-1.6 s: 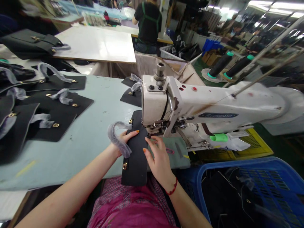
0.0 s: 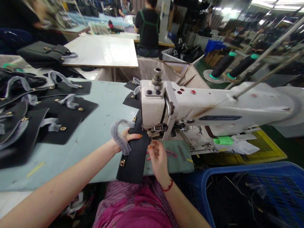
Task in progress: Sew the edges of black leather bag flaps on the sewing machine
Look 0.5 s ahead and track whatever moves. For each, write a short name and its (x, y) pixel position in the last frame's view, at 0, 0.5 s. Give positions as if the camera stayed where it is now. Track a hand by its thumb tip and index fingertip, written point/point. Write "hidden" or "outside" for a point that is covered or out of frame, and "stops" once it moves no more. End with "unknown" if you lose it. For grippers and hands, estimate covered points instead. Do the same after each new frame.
right hand: (150, 147)/(151, 141) (145, 139)/(144, 147)

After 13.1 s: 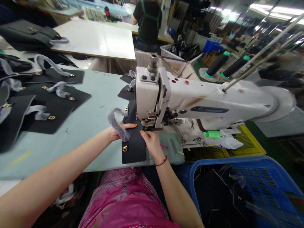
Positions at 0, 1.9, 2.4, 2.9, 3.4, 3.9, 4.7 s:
white sewing machine handwheel: (279, 104) (273, 102) (277, 103) (280, 104) stops
left hand: (137, 127)/(139, 124) (136, 124)/(140, 121) (137, 124)/(139, 120) (137, 124)/(139, 120) (139, 133)/(138, 128) (141, 134)/(139, 130) (139, 129)/(139, 125)
right hand: (141, 132)/(143, 141) (287, 91)/(286, 97) unknown

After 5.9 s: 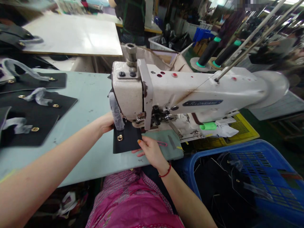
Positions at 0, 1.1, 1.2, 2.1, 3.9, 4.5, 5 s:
black leather bag flap with wrapped handle: (126, 125) (125, 129) (125, 129) (124, 125) (110, 142) (112, 140) (111, 142)
left hand: (129, 114)/(130, 113) (134, 142)/(131, 144) unknown
right hand: (137, 140)/(134, 142) (140, 144)/(139, 153) (140, 143)/(139, 153) (140, 133)/(137, 142) (148, 137)/(144, 139) (135, 131)/(139, 142) (137, 129)/(141, 139)

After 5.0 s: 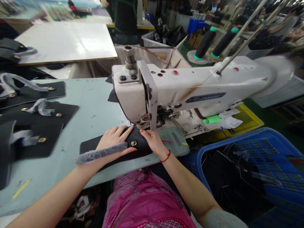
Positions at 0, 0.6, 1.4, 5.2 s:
black leather bag flap with wrapped handle: (118, 146) (113, 147) (112, 144) (112, 161)
left hand: (136, 147)/(133, 126) (136, 144)/(132, 125) (132, 130)/(133, 124) (141, 127)/(144, 119)
right hand: (141, 130)/(146, 139) (149, 148)/(149, 156) (145, 137)/(144, 147) (136, 130)/(135, 137)

